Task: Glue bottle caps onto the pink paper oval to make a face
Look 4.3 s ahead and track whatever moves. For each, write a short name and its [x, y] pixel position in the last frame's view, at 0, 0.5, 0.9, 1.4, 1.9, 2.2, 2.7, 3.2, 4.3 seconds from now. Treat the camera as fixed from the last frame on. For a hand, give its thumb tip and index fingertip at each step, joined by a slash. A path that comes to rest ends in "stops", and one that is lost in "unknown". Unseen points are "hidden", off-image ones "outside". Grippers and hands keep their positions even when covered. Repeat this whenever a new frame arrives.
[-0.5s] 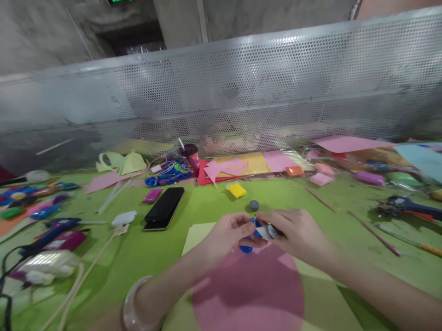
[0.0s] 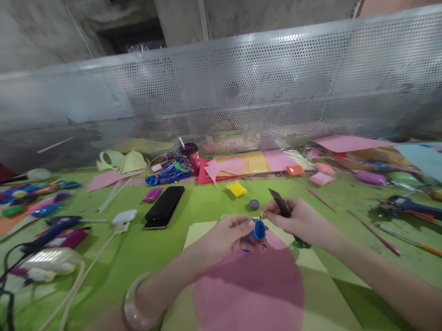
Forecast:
blue bottle cap: [258, 230] [257, 225] [259, 229] [247, 214] [257, 221] [258, 224] [257, 221] [249, 213] [257, 226]
green utility knife: [287, 215] [284, 214] [283, 214] [325, 237] [283, 220] [277, 226] [281, 220] [287, 205] [277, 226]
left hand: [257, 221]/[261, 230] [254, 218]/[259, 228] [256, 219]/[260, 229] [244, 207]/[250, 210] [258, 224]/[257, 214] [260, 228]/[258, 217] [260, 223]/[257, 215] [248, 207]/[249, 212] [256, 217]/[255, 226]
right hand: [263, 214]/[267, 222] [263, 216]/[266, 225] [269, 211]/[271, 217] [304, 257]/[302, 271] [266, 218]/[267, 229] [273, 226]/[270, 233] [269, 222]/[271, 232] [271, 212]/[273, 218] [266, 222]/[257, 221]

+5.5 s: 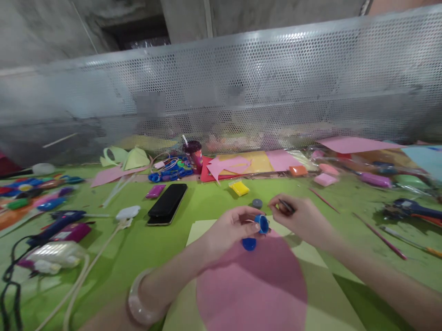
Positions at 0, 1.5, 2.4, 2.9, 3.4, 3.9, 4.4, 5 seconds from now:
green utility knife: [286, 208] [288, 218] [283, 223] [291, 208] [283, 219] [282, 217] stops
left hand: [263, 224]/[262, 215] [268, 226]/[268, 223] [267, 225]/[264, 218] [267, 224]/[262, 212] [268, 228]/[260, 213] [269, 230]/[257, 217] stops
right hand: [273, 209]/[272, 215] [267, 219]/[265, 224] [272, 220]/[262, 217] [272, 209]/[268, 215] [270, 217]/[266, 218] [268, 216]/[268, 224] [268, 217]/[265, 223] [270, 219]/[275, 228]

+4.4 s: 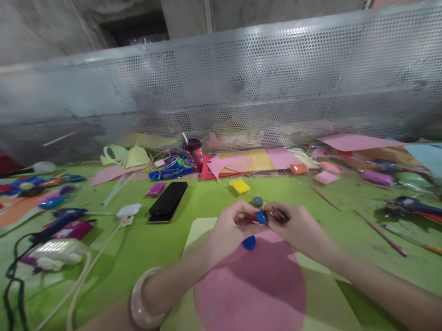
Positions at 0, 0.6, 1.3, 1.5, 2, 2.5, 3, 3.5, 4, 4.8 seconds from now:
blue bottle cap: [262, 217] [263, 219] [264, 220] [264, 222] [265, 224] [266, 223] [265, 221] [264, 224] [262, 225] [252, 210]
green utility knife: [280, 215] [281, 213] [287, 212] [291, 213] [295, 219] [297, 214] [293, 212] [283, 233] [294, 216] [293, 210]
left hand: [270, 226]/[257, 216] [270, 228]/[256, 217] [269, 234]/[258, 216] [269, 237]/[257, 218] [271, 239]/[268, 218] [268, 238]/[266, 219] [268, 235]/[262, 216] [263, 220]/[269, 227] [265, 228]/[268, 220] [255, 209]/[252, 207]
right hand: [268, 214]/[265, 221] [270, 216]/[275, 225] [267, 217]/[275, 224] [268, 216]/[273, 222] [270, 215]/[270, 218] [269, 211]/[267, 216] [271, 217]/[273, 224] [280, 224]/[267, 228] [268, 216]/[268, 225] [277, 220]/[267, 219]

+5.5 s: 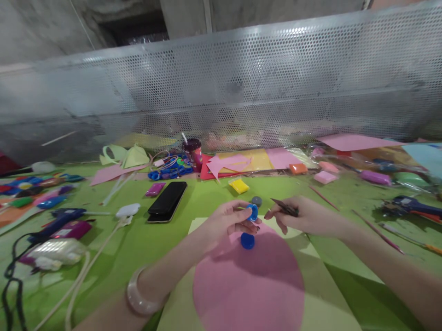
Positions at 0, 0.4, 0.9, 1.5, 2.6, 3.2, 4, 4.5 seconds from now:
blue bottle cap: [253, 212] [254, 213] [256, 217] [257, 219] [259, 218] [258, 220] [263, 227] [261, 225]
green utility knife: [289, 209] [299, 218] [287, 217] [285, 223] [285, 221] [287, 232] [293, 215] [287, 222]
left hand: [253, 209]/[253, 209] [256, 216]/[256, 207] [262, 229]/[255, 213] [264, 232]/[259, 217] [265, 232]/[262, 220] [265, 234]/[263, 223] [267, 233]/[268, 227] [264, 228]/[267, 224]
right hand: [278, 218]/[269, 223] [284, 229]/[280, 238] [264, 216]/[259, 215] [267, 219]/[263, 224] [267, 217]/[264, 224] [279, 217]/[263, 217] [274, 224]/[277, 227] [269, 220]/[261, 220]

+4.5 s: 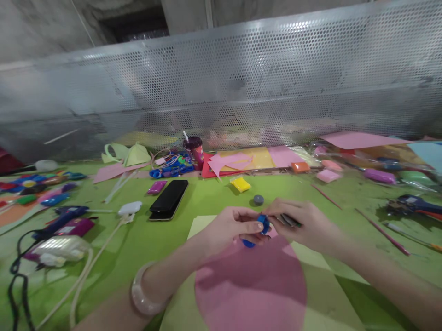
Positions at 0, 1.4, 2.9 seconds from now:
blue bottle cap: [263, 223] [267, 229] [223, 204]
blue bottle cap: [249, 243] [249, 243] [245, 232]
green utility knife: [290, 221] [302, 199] [303, 196]
left hand: [267, 226]/[270, 223] [268, 238]/[269, 218] [250, 246]/[252, 231]
right hand: [272, 218]/[264, 219] [281, 197]/[280, 201] [285, 229]/[282, 215]

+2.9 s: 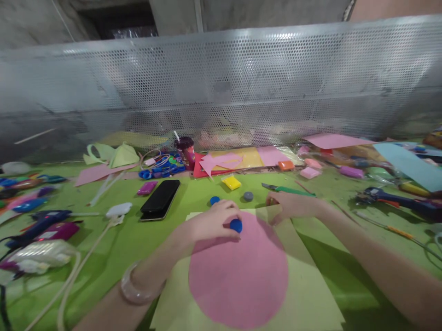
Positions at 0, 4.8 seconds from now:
blue bottle cap: [235, 225] [215, 196]
left hand: [240, 237]/[242, 224] [218, 200]/[218, 194]

